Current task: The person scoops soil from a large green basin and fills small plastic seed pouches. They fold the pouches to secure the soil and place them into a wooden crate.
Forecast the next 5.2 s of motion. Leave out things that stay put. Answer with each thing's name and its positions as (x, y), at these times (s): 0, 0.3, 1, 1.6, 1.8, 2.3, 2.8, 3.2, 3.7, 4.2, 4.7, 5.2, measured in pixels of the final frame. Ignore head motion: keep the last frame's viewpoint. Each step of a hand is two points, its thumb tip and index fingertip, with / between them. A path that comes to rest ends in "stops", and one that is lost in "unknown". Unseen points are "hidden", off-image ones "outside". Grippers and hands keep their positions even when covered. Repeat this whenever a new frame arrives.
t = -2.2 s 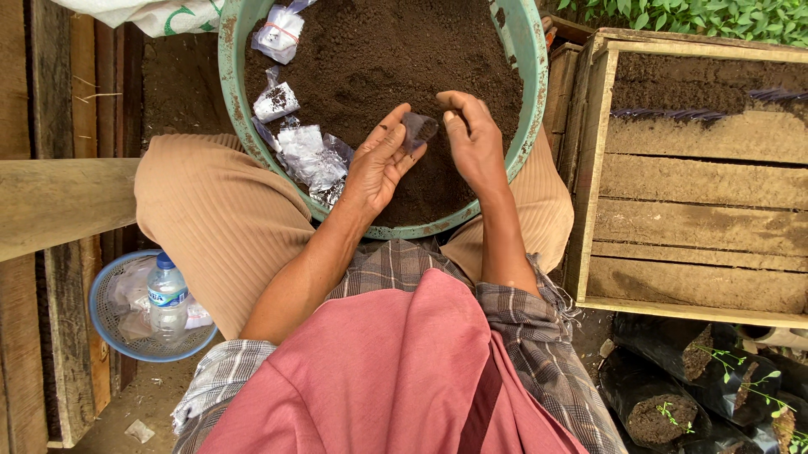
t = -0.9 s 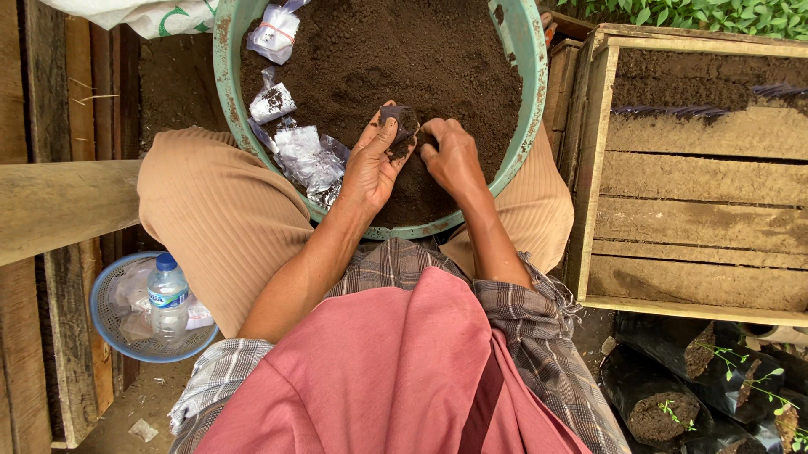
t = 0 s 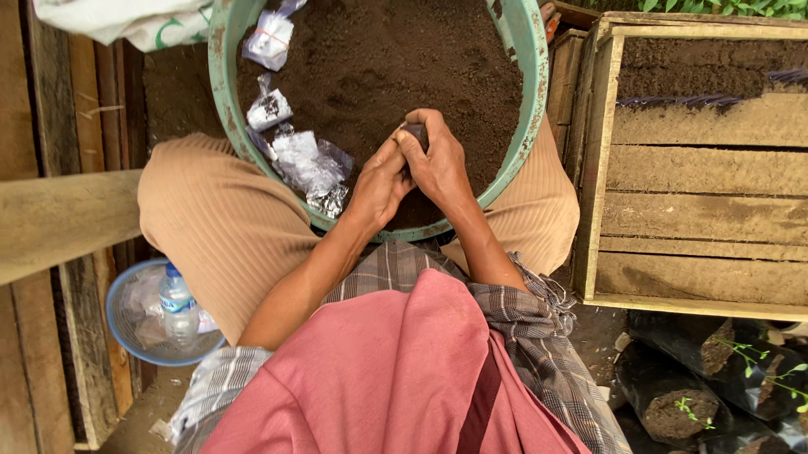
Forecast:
small translucent purple seed pouch: (413, 135) (502, 131) (771, 96) hidden hidden hidden hidden hidden hidden hidden hidden hidden
small translucent purple seed pouch: hidden hidden (335, 132) (384, 102) (418, 105) (414, 117) (399, 138) (404, 129) (406, 123) (405, 135) (396, 123) (396, 120)
left hand: (409, 143)/(412, 124) (332, 150)/(324, 120) (328, 127)/(320, 125) (375, 104)/(373, 100) (404, 108)/(408, 106) (398, 127)/(387, 100) (391, 132)/(398, 132) (398, 121)/(399, 128) (398, 119)/(407, 113) (391, 134)/(385, 142) (385, 127)/(383, 93) (383, 117)/(385, 101)
right hand: (404, 129)/(409, 113) (499, 124)/(503, 108) (764, 101)/(768, 88) (753, 82)/(758, 89) (660, 48)/(653, 33) (433, 125)/(437, 134) (385, 163)/(402, 157) (438, 79)/(449, 86) (451, 28)/(440, 38) (408, 23)/(396, 49) (406, 126)/(405, 108) (400, 115)/(400, 100)

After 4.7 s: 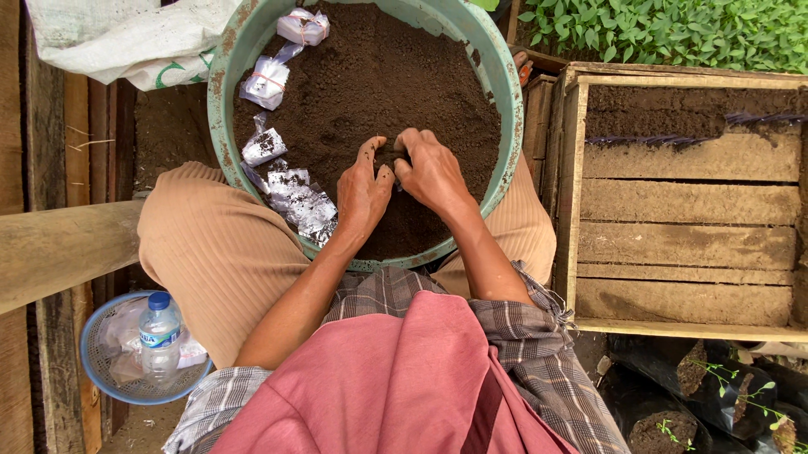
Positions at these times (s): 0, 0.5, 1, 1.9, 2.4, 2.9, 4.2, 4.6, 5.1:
small translucent purple seed pouch: (391, 161) (392, 159) (392, 147) (375, 151) (383, 156) (396, 169) (716, 134) hidden hidden
small translucent purple seed pouch: hidden hidden hidden hidden hidden hidden (316, 157) (361, 145) (374, 150)
left hand: (381, 166)/(379, 135) (379, 155)/(380, 140) (378, 152)/(380, 129) (362, 144)/(365, 129) (371, 152)/(375, 138) (389, 172)/(388, 155) (304, 147)/(298, 139) (348, 139)/(350, 131) (366, 138)/(373, 126)
right hand: (401, 165)/(400, 149) (396, 155)/(397, 142) (405, 170)/(405, 151) (413, 159)/(405, 128) (406, 156)/(402, 138) (381, 168)/(392, 147) (710, 135)/(705, 134) (606, 95)/(600, 77) (394, 143)/(386, 141)

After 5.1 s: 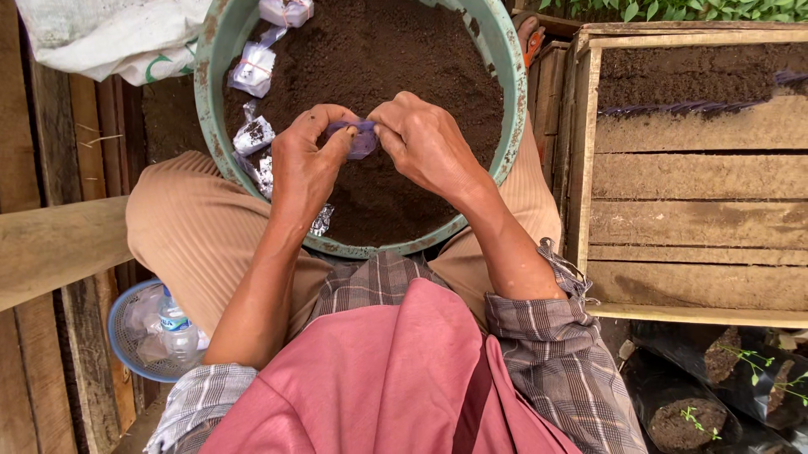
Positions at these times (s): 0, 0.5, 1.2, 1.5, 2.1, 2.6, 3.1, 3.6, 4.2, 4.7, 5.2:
small translucent purple seed pouch: (359, 137) (361, 124) (372, 126) (371, 123) (377, 134) (374, 133) (382, 130) (374, 132) (351, 121) (341, 114) (407, 158)
flat empty plastic pouch: hidden (319, 150) (295, 156) stops
left hand: (350, 125)/(356, 112) (325, 151)/(309, 118) (374, 122)/(374, 120) (357, 120)/(352, 104) (371, 120)/(376, 149) (371, 122)/(369, 126) (360, 123)/(354, 109) (365, 126)/(373, 126) (334, 113)/(343, 117) (324, 111)/(332, 105) (394, 155)/(394, 148)
right hand: (378, 129)/(370, 127) (364, 136)/(380, 147) (391, 128)/(385, 126) (380, 122)/(395, 143) (385, 135)/(392, 155) (398, 136)/(392, 127) (389, 128)/(393, 136) (398, 108)/(392, 122) outside (357, 87)/(359, 77) (425, 133)/(437, 130)

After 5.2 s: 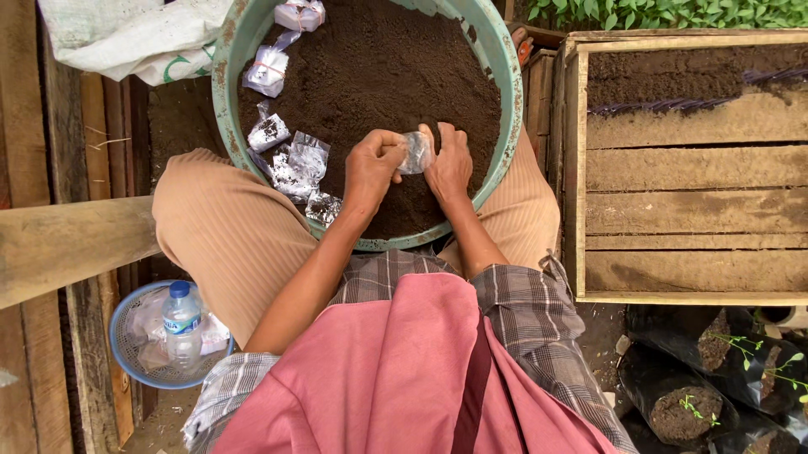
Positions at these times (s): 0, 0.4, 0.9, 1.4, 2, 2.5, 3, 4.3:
left hand: (402, 149)/(402, 143) (405, 141)/(410, 143) (401, 137)/(406, 138) (399, 140)/(401, 137) (396, 152)/(387, 161) (382, 146)/(371, 131) (395, 137)/(383, 119) (391, 149)/(390, 123)
right hand: (430, 129)/(440, 127) (442, 112)/(436, 109) (479, 96)/(465, 106) (452, 97)/(437, 110) (431, 49)/(412, 63) (415, 98)/(408, 93) (432, 119)/(428, 125) (419, 134)/(415, 127)

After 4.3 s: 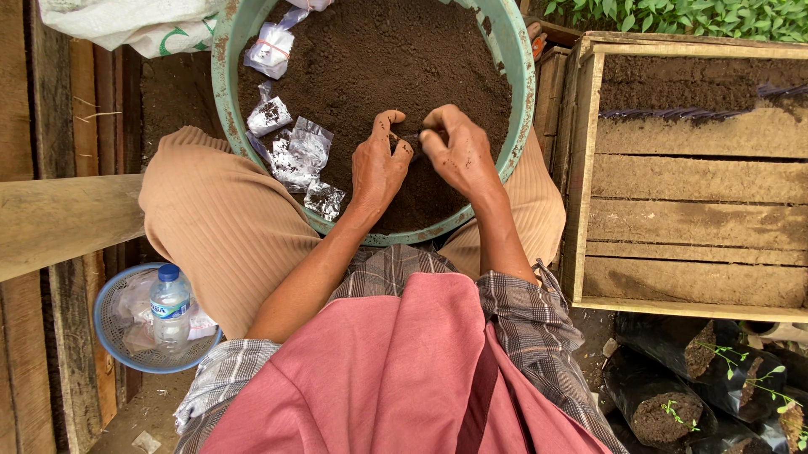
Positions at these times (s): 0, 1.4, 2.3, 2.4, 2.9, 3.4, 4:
small translucent purple seed pouch: (408, 141) (411, 137) (401, 123) (399, 123) (393, 122) (396, 120) (388, 121)
left hand: (399, 144)/(399, 117) (403, 128)/(403, 110) (384, 115)/(390, 99) (383, 115)/(390, 99) (377, 108)/(380, 95) (380, 110)/(383, 100) (382, 114)/(382, 104)
right hand: (429, 131)/(425, 123) (422, 122)/(420, 120) (426, 122)/(420, 102) (419, 123)/(409, 103) (409, 149)/(409, 126) (415, 120)/(407, 97) (418, 150)/(416, 137)

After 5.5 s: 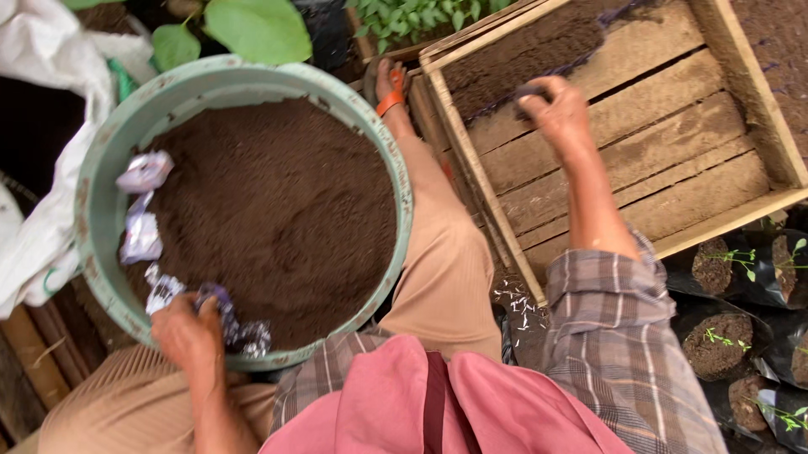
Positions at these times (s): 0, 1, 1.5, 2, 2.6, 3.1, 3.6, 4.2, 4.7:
small translucent purple seed pouch: (530, 100) (608, 20) hidden hidden hidden hidden hidden hidden hidden
small translucent purple seed pouch: (217, 306) (200, 281) (254, 266) (247, 286) (191, 275) (247, 269) (271, 278) (293, 259) (305, 260)
flat empty plastic pouch: hidden hidden hidden (227, 298) hidden hidden hidden (222, 318) (222, 318)
left hand: (213, 300)/(195, 297) (199, 286)/(180, 274) (246, 274)/(234, 259) (227, 311)/(205, 290) (185, 289)/(191, 282) (240, 273)/(240, 264) (256, 275)/(265, 269) (280, 258)/(282, 254) (294, 268)/(288, 279)
right hand: (523, 98)/(523, 89) (595, 12)/(620, 6) (290, 244)/(276, 236) (249, 283)/(265, 285) (209, 287)/(207, 272) (316, 193)/(313, 185) (306, 230)/(309, 221) (307, 212)/(311, 218) (235, 207)/(233, 221)

